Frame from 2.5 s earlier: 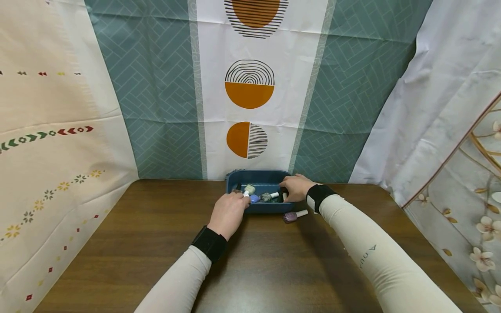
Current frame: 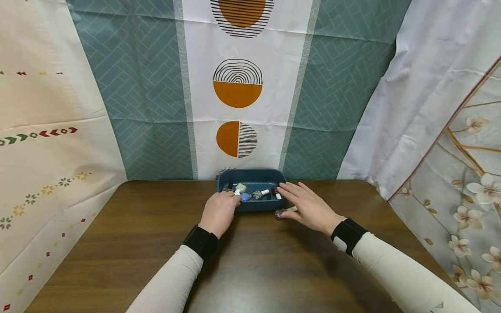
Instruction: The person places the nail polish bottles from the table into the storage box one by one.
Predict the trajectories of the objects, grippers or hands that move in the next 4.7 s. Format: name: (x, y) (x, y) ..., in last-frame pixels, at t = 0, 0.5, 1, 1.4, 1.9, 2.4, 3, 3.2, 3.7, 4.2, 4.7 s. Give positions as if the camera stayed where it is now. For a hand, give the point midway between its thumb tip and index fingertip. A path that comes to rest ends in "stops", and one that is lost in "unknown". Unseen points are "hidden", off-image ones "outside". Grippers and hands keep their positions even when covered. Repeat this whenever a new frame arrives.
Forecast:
right hand: (278, 203) (284, 213) (288, 218) (288, 216) (287, 214) (287, 216) (289, 219) (289, 220) (292, 221) (293, 218) (293, 213)

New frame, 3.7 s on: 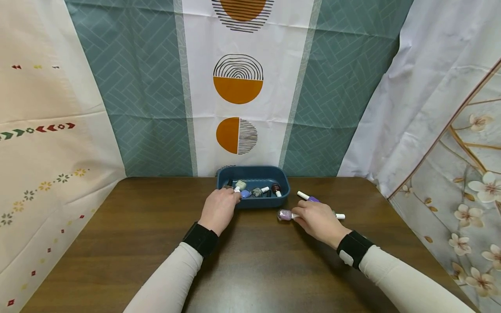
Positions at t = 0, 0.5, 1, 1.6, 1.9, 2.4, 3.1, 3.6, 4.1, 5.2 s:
mauve pink nail polish bottle: (288, 215) (289, 211) (289, 207) (286, 195) (280, 189) (270, 183) (264, 184) stops
right hand: (292, 219) (293, 215) (293, 211) (289, 199) (283, 193) (272, 187) (267, 186) stops

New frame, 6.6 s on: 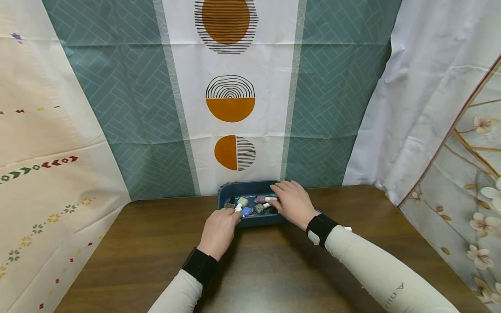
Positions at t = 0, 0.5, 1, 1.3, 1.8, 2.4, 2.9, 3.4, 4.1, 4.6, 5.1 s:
right hand: (268, 195) (280, 199) (296, 204) (303, 206) (310, 209) (311, 212) stops

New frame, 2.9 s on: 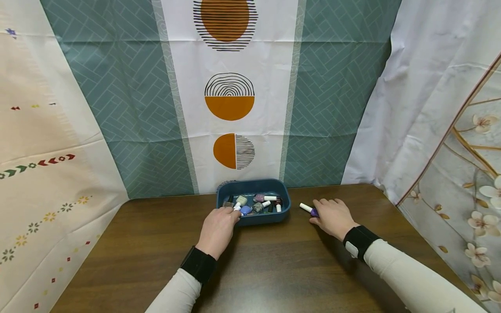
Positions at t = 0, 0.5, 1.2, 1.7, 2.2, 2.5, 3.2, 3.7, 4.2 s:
deep purple nail polish bottle: (312, 210) (311, 210) (311, 210) (310, 209) (310, 206) (310, 205) (302, 202) (291, 199) (281, 197)
right hand: (310, 213) (311, 214) (312, 215) (312, 214) (312, 211) (311, 208) (302, 206) (292, 203) (283, 200)

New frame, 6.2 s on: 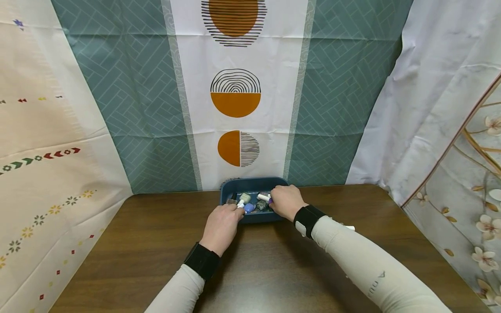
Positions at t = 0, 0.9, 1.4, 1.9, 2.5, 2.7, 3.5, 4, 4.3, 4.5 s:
right hand: (270, 205) (271, 207) (271, 208) (271, 208) (270, 204) (269, 201) (271, 199) (279, 201) (288, 203) (292, 203)

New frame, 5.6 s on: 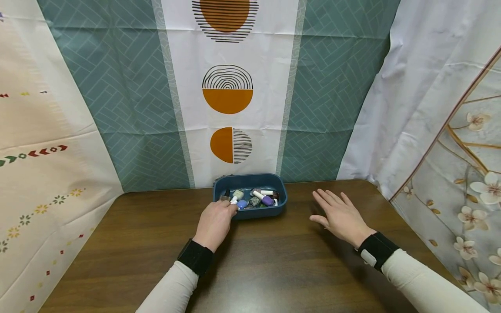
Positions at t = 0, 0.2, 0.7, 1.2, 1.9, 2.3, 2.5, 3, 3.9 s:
gray-brown glitter nail polish bottle: (336, 221) (336, 221) (336, 221) (336, 221) (332, 222) (331, 223) (331, 223) (330, 223) (322, 216)
right hand: (311, 206) (314, 208) (318, 216) (323, 221) (326, 224) (326, 225) (326, 226) (327, 226) (319, 220)

